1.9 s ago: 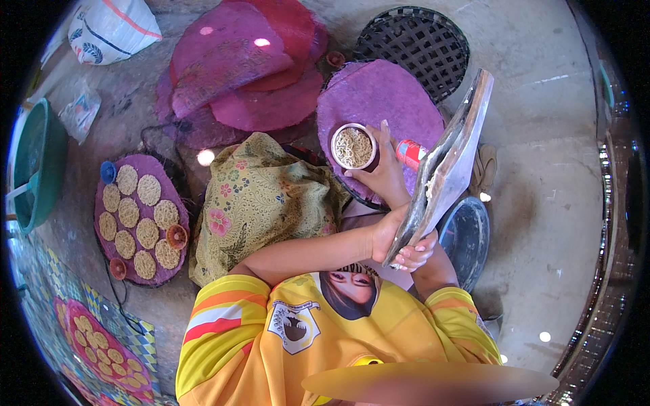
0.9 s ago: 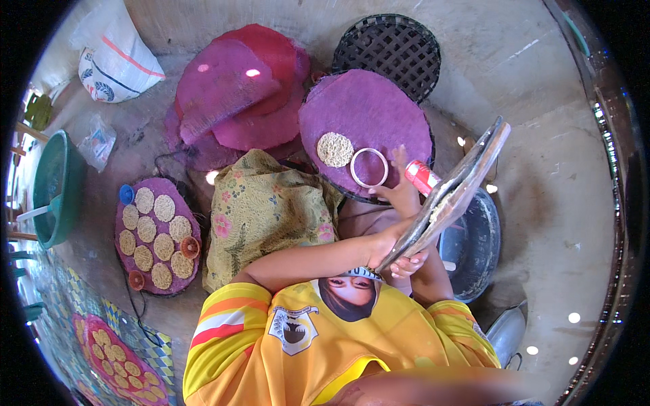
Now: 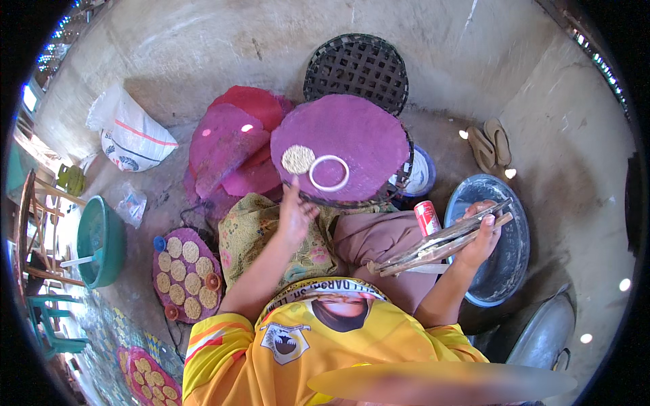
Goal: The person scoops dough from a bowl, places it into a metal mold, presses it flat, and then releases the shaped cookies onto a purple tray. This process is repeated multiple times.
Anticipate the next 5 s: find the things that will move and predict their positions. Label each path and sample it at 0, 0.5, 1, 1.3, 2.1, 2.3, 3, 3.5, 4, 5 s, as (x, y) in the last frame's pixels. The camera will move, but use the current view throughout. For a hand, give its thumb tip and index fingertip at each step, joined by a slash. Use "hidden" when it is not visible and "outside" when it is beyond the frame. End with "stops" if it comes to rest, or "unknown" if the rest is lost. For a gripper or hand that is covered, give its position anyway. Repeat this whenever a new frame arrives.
metal press barrel with red can: (434, 239) (436, 248) (380, 207) (312, 148) (337, 184) (306, 147) (287, 134) (343, 173) (277, 118) (245, 86)
white press plunger with long handle: (442, 251) (449, 259) (390, 221) (337, 140) (383, 174) (401, 172) (321, 220) (309, 222) (282, 187) (324, 159)
flat wooden stick: (427, 269) (427, 269) (427, 269) (427, 269) (427, 269) (427, 269) (411, 270) (386, 173) (364, 200) (377, 180)
left hand: (296, 179)/(291, 185) (276, 137)/(278, 139) (372, 223)/(378, 206) (329, 148)/(319, 134) (325, 189)/(321, 175) (330, 146)/(332, 133) (313, 143)/(315, 140) (338, 159)/(335, 145) (285, 114)/(283, 99) (276, 78)/(274, 69)
right hand: (489, 217)/(484, 204) (484, 229)/(479, 217) (396, 179)/(398, 164) (347, 209)/(367, 179) (403, 199)/(401, 205) (421, 191)/(402, 210) (419, 278)/(433, 270) (385, 217)/(390, 188) (380, 226)/(380, 206) (383, 190)/(384, 178)

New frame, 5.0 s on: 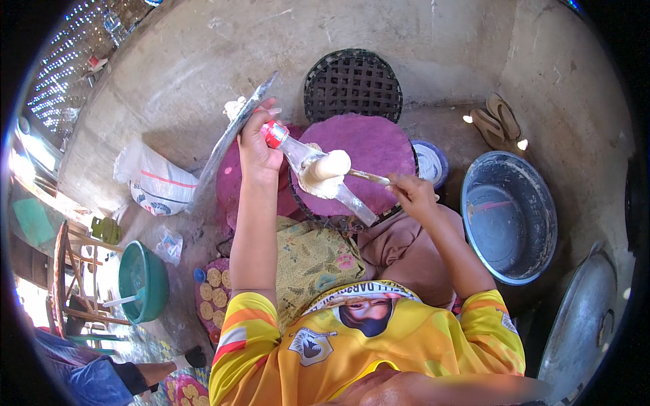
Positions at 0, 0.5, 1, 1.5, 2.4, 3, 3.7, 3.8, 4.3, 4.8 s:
metal press barrel with red can: (244, 124) (288, 148) (308, 147) (303, 124) (331, 138) (306, 133) (308, 121) (307, 120) (262, 124) (281, 149)
white press plunger with long handle: (324, 171) (345, 132) (355, 119) (366, 118) (293, 180) (287, 184) (293, 177) (302, 176) (271, 180) (346, 220)
flat wooden stick: (374, 179) (363, 166) (363, 169) (370, 157) (423, 142) (380, 133) (332, 112) (326, 115) (383, 147) (393, 170)
left hand: (267, 112)/(264, 105) (313, 118)/(289, 101) (334, 132)/(316, 113) (333, 113)/(313, 94) (319, 121)/(318, 121) (286, 118)/(296, 118) (297, 115)/(297, 110) (297, 114)/(298, 109) (278, 130)/(273, 117) (304, 159)/(307, 141)
right hand: (389, 188)/(388, 177) (375, 187)/(377, 181) (369, 189)/(366, 187) (378, 175)/(371, 178) (383, 146)/(375, 135) (374, 138)/(371, 129) (355, 136)/(351, 138) (351, 138)/(348, 130) (391, 159)/(392, 156) (347, 184)/(329, 188)

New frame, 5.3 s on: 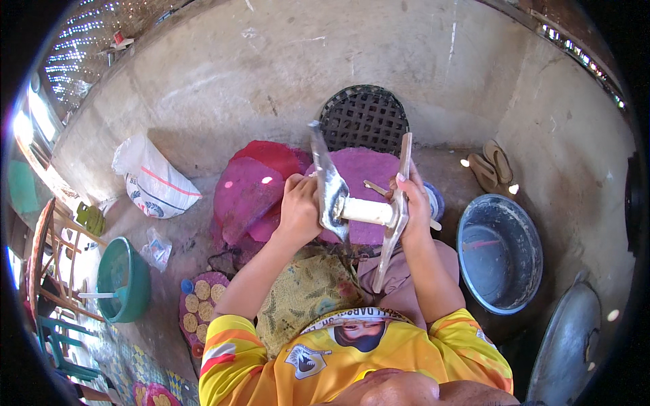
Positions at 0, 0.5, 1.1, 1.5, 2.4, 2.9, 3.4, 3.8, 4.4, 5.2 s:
white plastic ring mold: (326, 205) (326, 205) (326, 205) (326, 205) (326, 205) (326, 205) (326, 205) (326, 206) (352, 222) (350, 219)
metal press barrel with red can: (329, 198) (341, 221) (358, 182) (339, 191) (341, 187) (338, 191) (335, 183) (352, 176) (390, 195) (413, 224)
white press plunger with long handle: (384, 213) (367, 229) (385, 177) (352, 178) (352, 174) (347, 180) (344, 174) (372, 171) (412, 195) (427, 239)
left hand: (333, 207)/(330, 188) (341, 235)/(347, 214) (364, 206)/(414, 221) (344, 204)/(361, 198) (353, 197)/(365, 201) (348, 202)/(354, 209) (348, 202)/(352, 214) (348, 204)/(378, 246) (383, 227)/(401, 274) (393, 242)/(388, 230)
right hand: (396, 179)/(399, 158) (352, 209)/(372, 166) (361, 121)/(349, 123) (324, 154)/(331, 150) (311, 141)/(326, 144) (308, 149)/(325, 149) (311, 126)/(328, 137) (335, 218)/(342, 182) (357, 240)/(371, 194) (459, 185)/(445, 181)

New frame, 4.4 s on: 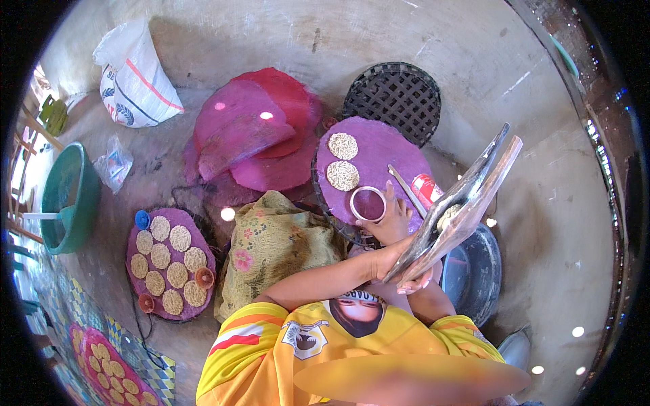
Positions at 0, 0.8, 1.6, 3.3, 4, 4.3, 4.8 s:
metal press barrel with red can: (440, 206) (431, 232) (399, 214) (436, 204) (496, 232) (490, 235) (480, 230)
white press plunger with long handle: (462, 217) (438, 251) (420, 199) (440, 257) (493, 263) (491, 263) (481, 261)
pink plastic spatula: (459, 261) (459, 261) (459, 261) (459, 261) (455, 263) (450, 272) (437, 269)
left hand: (421, 234)/(423, 285) (405, 241)/(401, 226) (403, 216)/(407, 199) (434, 220)/(437, 210) (491, 248)/(492, 240) (489, 248)/(490, 240) (478, 243)/(485, 234)
right hand: (361, 222)/(393, 181) (486, 219)/(473, 206) (416, 237)/(431, 212) (451, 234)/(453, 227) (455, 267)/(455, 266) (449, 273)/(450, 275) (433, 268)/(434, 271)

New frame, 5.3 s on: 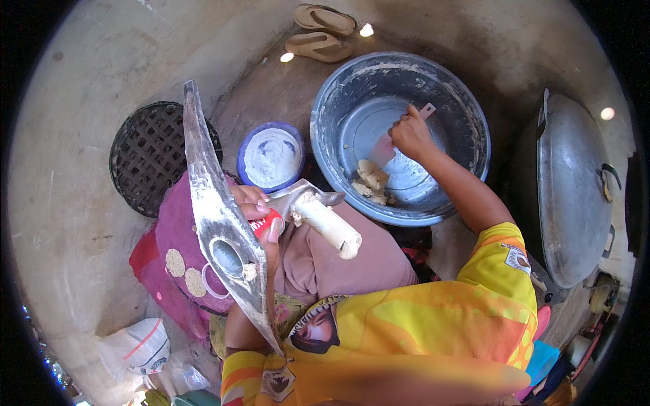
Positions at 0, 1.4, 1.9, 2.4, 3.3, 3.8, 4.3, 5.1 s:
metal press barrel with red can: (229, 255) (230, 264) (226, 258) (238, 264) (231, 269) (238, 268) (241, 274) (244, 282)
pink plastic spatula: (394, 139) (409, 149) (398, 170) (401, 150) (383, 168) (398, 130) (373, 147) (399, 134)
lump of pale dough: (371, 181) (371, 175) (372, 175) (369, 177) (359, 164) (363, 161) (363, 173) (357, 171)
left hand: (273, 219)/(257, 209) (283, 232)/(264, 228) (281, 242)/(265, 238) (292, 230)/(275, 224) (276, 234)/(261, 235) (289, 231)/(273, 228) (281, 242)/(276, 238) (293, 248)/(283, 249)
right hand: (396, 137)/(398, 138) (410, 153)/(411, 146) (396, 169)/(402, 163) (403, 146)/(405, 142) (386, 170)/(390, 164) (402, 128)/(403, 131) (380, 143)/(380, 146) (367, 183)/(346, 158)

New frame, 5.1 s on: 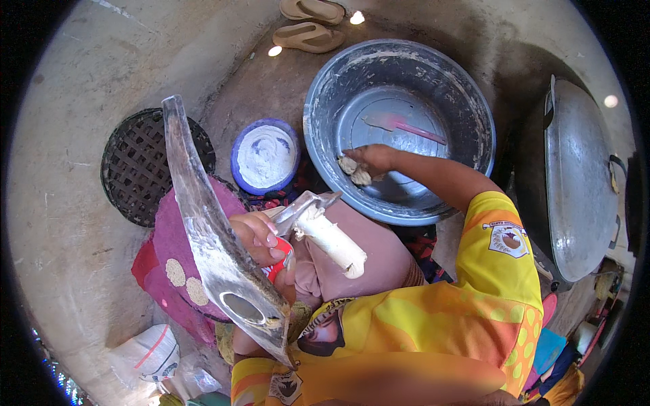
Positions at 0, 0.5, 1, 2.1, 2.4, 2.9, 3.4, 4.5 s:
metal press barrel with red can: (244, 301) (239, 299) (240, 301) (245, 301) (243, 299) (244, 303) (254, 302) (223, 366)
lump of pale dough: (356, 170) (348, 167) (351, 172) (352, 152) (353, 178) (353, 174) (342, 178) (203, 392)
left hand: (293, 261)/(281, 264) (281, 267)/(272, 261) (285, 266)/(276, 264) (295, 261)/(281, 258) (295, 262)/(281, 256) (297, 264)/(281, 252) (303, 269)/(284, 251) (202, 365)/(189, 342)
right hand: (368, 177)/(344, 152) (357, 176)/(343, 159) (357, 177)/(345, 166) (366, 171)/(355, 151) (377, 186)/(346, 161) (377, 184)/(361, 143) (348, 169)/(350, 162) outside/(179, 395)

